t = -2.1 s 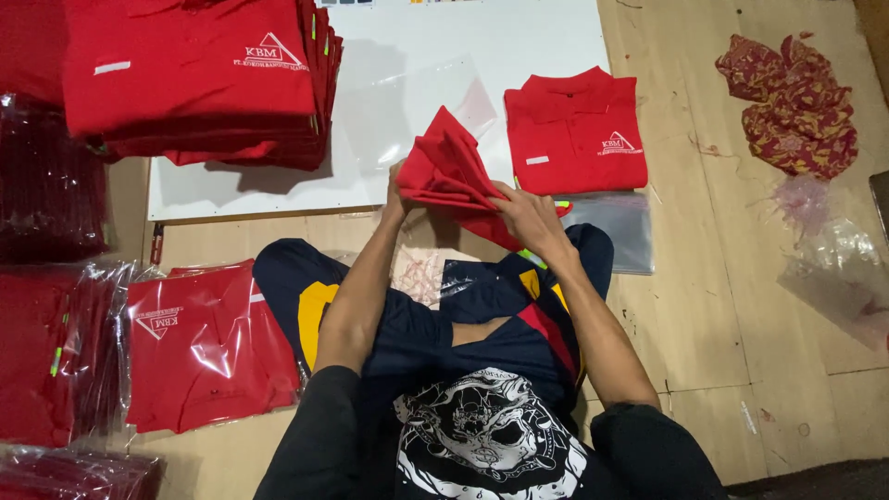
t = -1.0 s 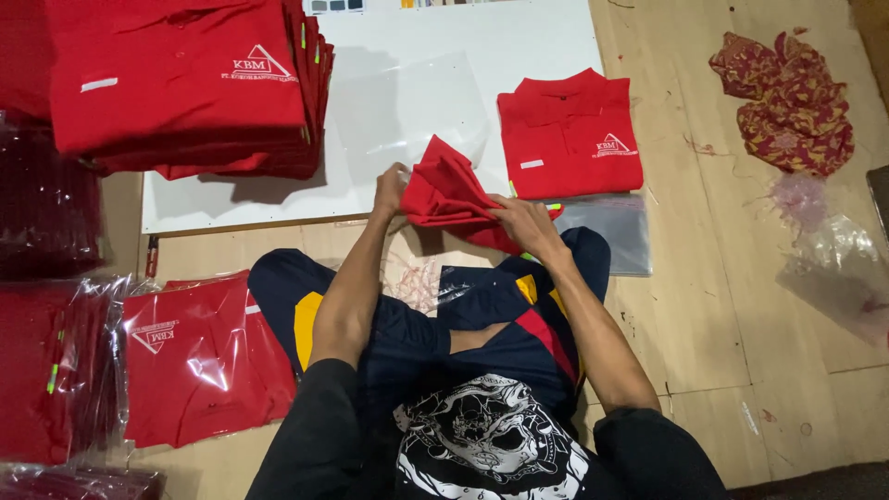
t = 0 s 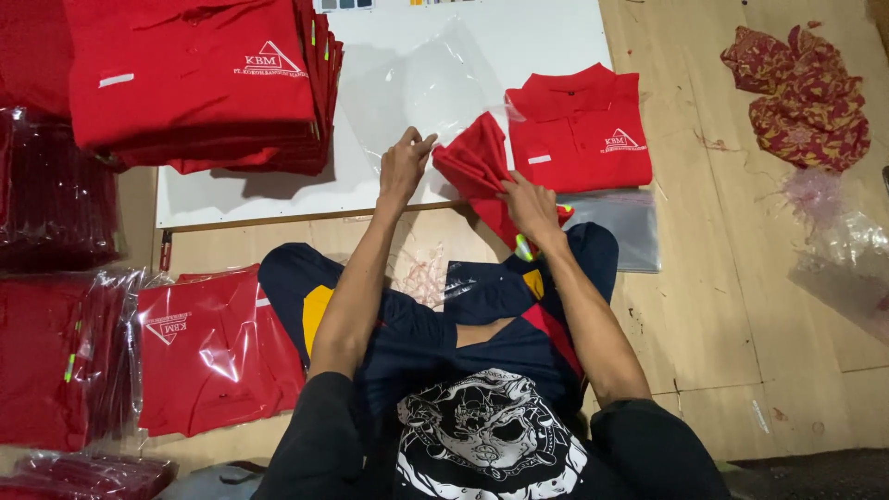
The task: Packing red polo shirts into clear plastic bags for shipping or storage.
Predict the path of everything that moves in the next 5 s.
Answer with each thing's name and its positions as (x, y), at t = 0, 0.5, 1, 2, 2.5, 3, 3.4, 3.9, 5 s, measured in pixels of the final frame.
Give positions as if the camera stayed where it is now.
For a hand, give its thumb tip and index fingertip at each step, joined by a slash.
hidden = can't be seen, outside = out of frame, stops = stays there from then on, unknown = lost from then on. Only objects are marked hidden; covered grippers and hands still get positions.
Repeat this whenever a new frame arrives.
folded red polo shirt with reflective stripe: (482, 174) (474, 178) (471, 158) (452, 167) (456, 140) (463, 141) (457, 143) (458, 148) (454, 172)
clear plastic bag: (424, 97) (427, 114) (441, 118) (448, 159) (446, 140) (458, 135) (446, 134) (446, 146) (450, 161)
left hand: (428, 150)/(435, 139) (467, 149)/(470, 136) (491, 210)/(493, 196) (417, 199)/(440, 209) (493, 201)/(480, 146) (493, 202)/(498, 181) (416, 176)/(405, 190) (404, 182)/(409, 198) (401, 205)/(393, 210)
right hand: (506, 195)/(502, 192) (485, 199)/(480, 196) (472, 183)/(480, 182) (468, 183)/(465, 175) (470, 182)/(468, 176) (459, 183)/(467, 173) (462, 158)/(466, 161) (457, 157)/(463, 159) (464, 160)/(491, 135)

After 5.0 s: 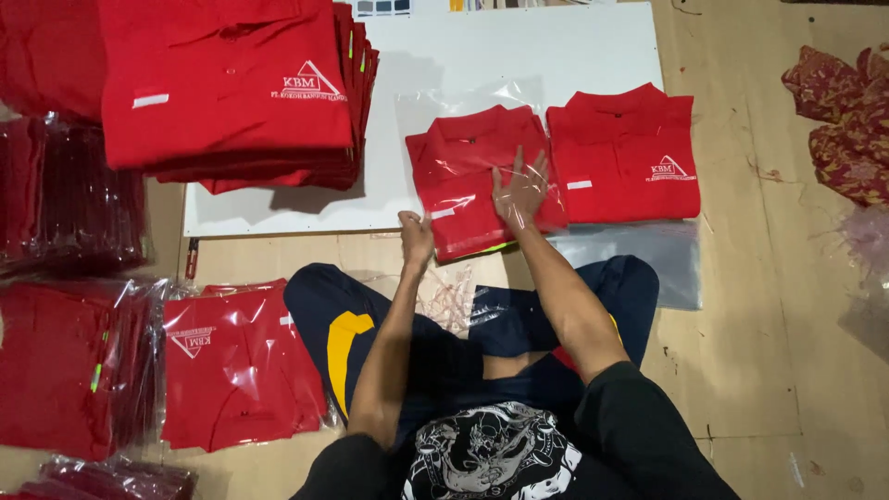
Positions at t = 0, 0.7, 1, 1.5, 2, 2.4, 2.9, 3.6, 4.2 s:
folded red polo shirt with reflective stripe: (481, 181) (466, 157) (458, 148) (464, 164) (475, 191) (471, 186) (463, 179) (462, 188) (470, 203)
clear plastic bag: (476, 169) (480, 165) (477, 163) (471, 171) (476, 193) (474, 194) (469, 188) stops
left hand: (424, 211)/(417, 215) (441, 212)/(428, 205) (443, 214)/(430, 206) (440, 224)/(422, 206) (434, 228)/(425, 219) (433, 231)/(425, 213) (433, 221)/(421, 204) (432, 224)/(418, 207) (423, 215)/(413, 204)
right hand: (491, 169)/(520, 145) (427, 177)/(418, 154) (418, 179)/(409, 160) (475, 169)/(488, 147) (483, 174)/(508, 174) (487, 170)/(510, 156) (430, 207)/(436, 175) (434, 203)/(432, 179) (532, 231)/(540, 241)

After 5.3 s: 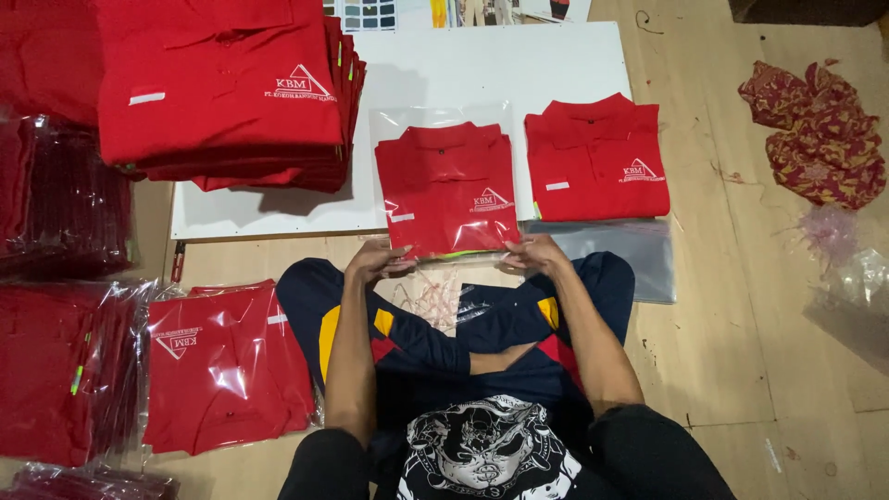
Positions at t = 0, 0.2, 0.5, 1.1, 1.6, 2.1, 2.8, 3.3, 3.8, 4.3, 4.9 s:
folded red polo shirt with reflective stripe: (447, 190) (448, 169) (439, 145) (439, 145) (439, 145) (455, 164) (445, 165) (442, 163) (436, 158) (433, 156) (443, 153)
clear plastic bag: (447, 185) (449, 164) (444, 137) (440, 138) (446, 171) (453, 167) (447, 168) stops
left hand: (408, 250)/(401, 245) (406, 229)/(402, 222) (395, 228)/(402, 227) (382, 217)/(384, 216) (420, 236)/(395, 210) (436, 230)/(443, 214) (430, 238)/(430, 218) (388, 225)/(388, 223) (388, 226)/(389, 225) (395, 225)/(379, 221) (499, 209)/(507, 200)
right hand: (506, 243)/(515, 242) (514, 227)/(512, 223) (508, 220)/(506, 219) (516, 189)/(519, 186) (537, 233)/(527, 233) (471, 234)/(471, 237) (456, 212)/(467, 221) (450, 209)/(481, 220) (451, 204)/(479, 215) (445, 211)/(468, 219) (458, 202)/(484, 209)

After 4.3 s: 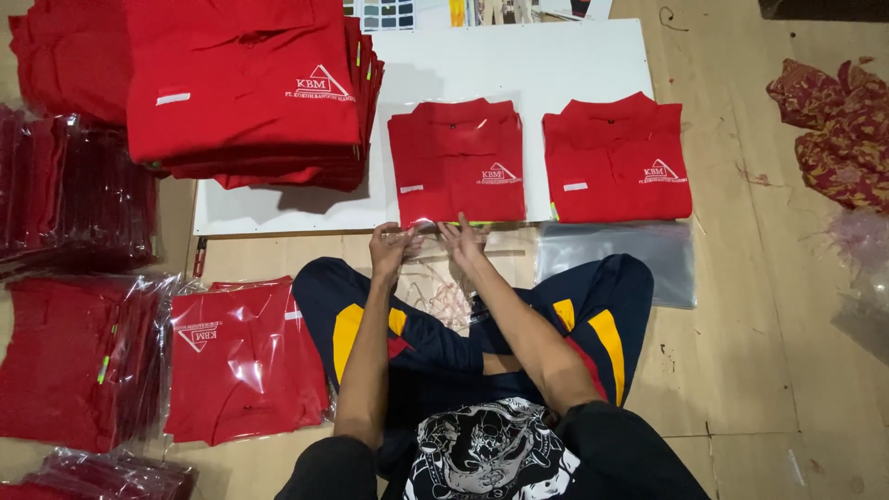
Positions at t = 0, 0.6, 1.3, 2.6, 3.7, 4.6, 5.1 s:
left hand: (413, 229)/(397, 224) (518, 214)/(526, 205) (536, 214)/(540, 213) (404, 228)/(397, 222) (419, 238)/(409, 232) (476, 223)/(478, 203) (501, 212)/(500, 199)
right hand: (462, 215)/(484, 223) (476, 207)/(502, 213) (524, 197)/(539, 204) (512, 210)/(505, 219) (468, 220)/(496, 222) (487, 221)/(485, 228) (472, 230)/(477, 233)

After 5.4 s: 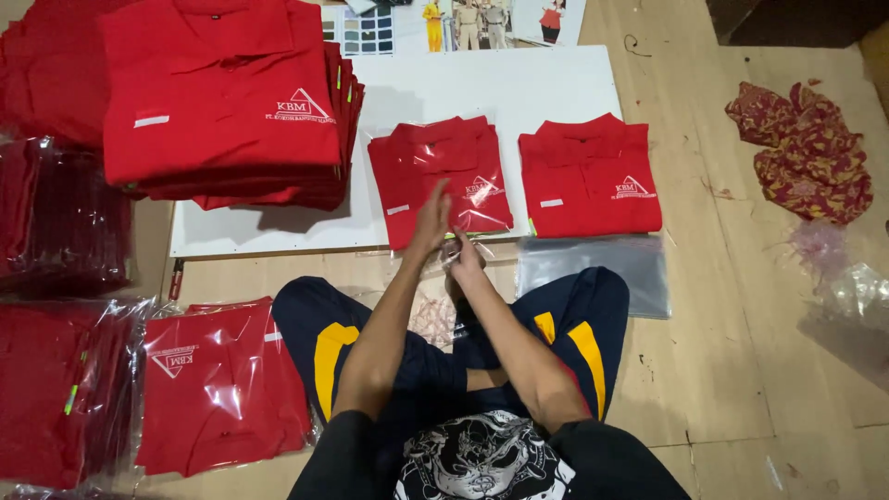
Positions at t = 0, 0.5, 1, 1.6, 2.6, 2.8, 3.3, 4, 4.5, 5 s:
folded red polo shirt with reflective stripe: (440, 182) (451, 161) (430, 178) (441, 174) stops
clear plastic bag: (440, 187) (456, 164) (430, 187) (440, 189) stops
left hand: (450, 202)/(450, 181) (437, 199)/(437, 182) (415, 262)/(403, 247) (395, 251)/(398, 248) (386, 257)/(381, 252) (383, 253)/(377, 253) (384, 251)/(382, 250) (388, 253)/(388, 252) (386, 253)/(388, 252) (379, 254)/(380, 251)
right hand: (454, 229)/(460, 241) (453, 180)/(477, 180) (434, 236)/(422, 214) (446, 253)/(432, 224) (403, 273)/(398, 255) (389, 266)/(383, 257) (390, 267)/(385, 264) (395, 263)/(392, 260) (396, 266)/(393, 263) (430, 259)/(433, 255)

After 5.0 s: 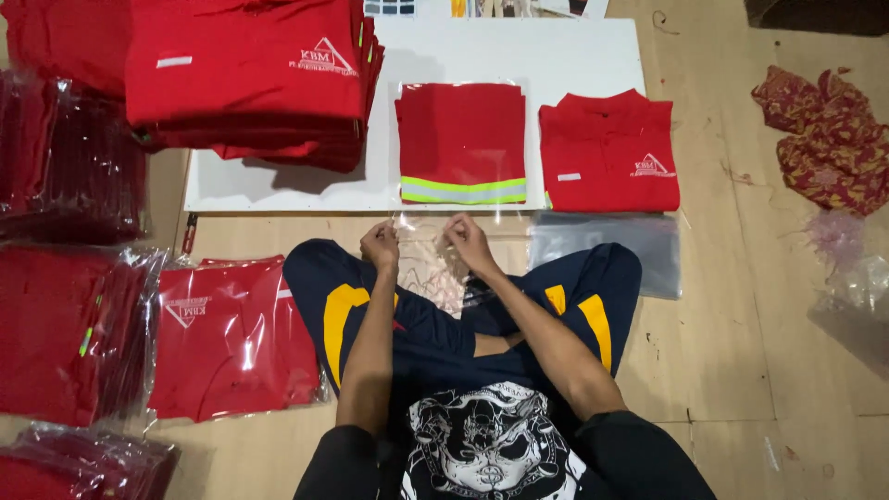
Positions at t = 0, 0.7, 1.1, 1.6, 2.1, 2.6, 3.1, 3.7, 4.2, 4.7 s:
thin adhesive backing strip: (428, 219) (469, 222) (513, 218) (528, 231) (543, 241) (472, 255) (437, 269) hidden hidden hidden
left hand: (390, 225)/(391, 222) (385, 220)/(385, 220) (382, 221)/(382, 219) (381, 220)/(381, 220) (381, 221)/(381, 220) (383, 223)/(385, 223) (391, 220)/(389, 222) (380, 210)/(389, 202) (390, 214)/(391, 207) (376, 220)/(386, 211)
right hand: (443, 231)/(446, 227) (487, 236)/(491, 238) (510, 224)/(517, 223) (520, 227)/(532, 243) (560, 246)/(561, 245) (477, 261)/(478, 256) (449, 277)/(438, 266) (539, 208)/(540, 202) (533, 215)/(533, 210) (541, 218)/(529, 207)

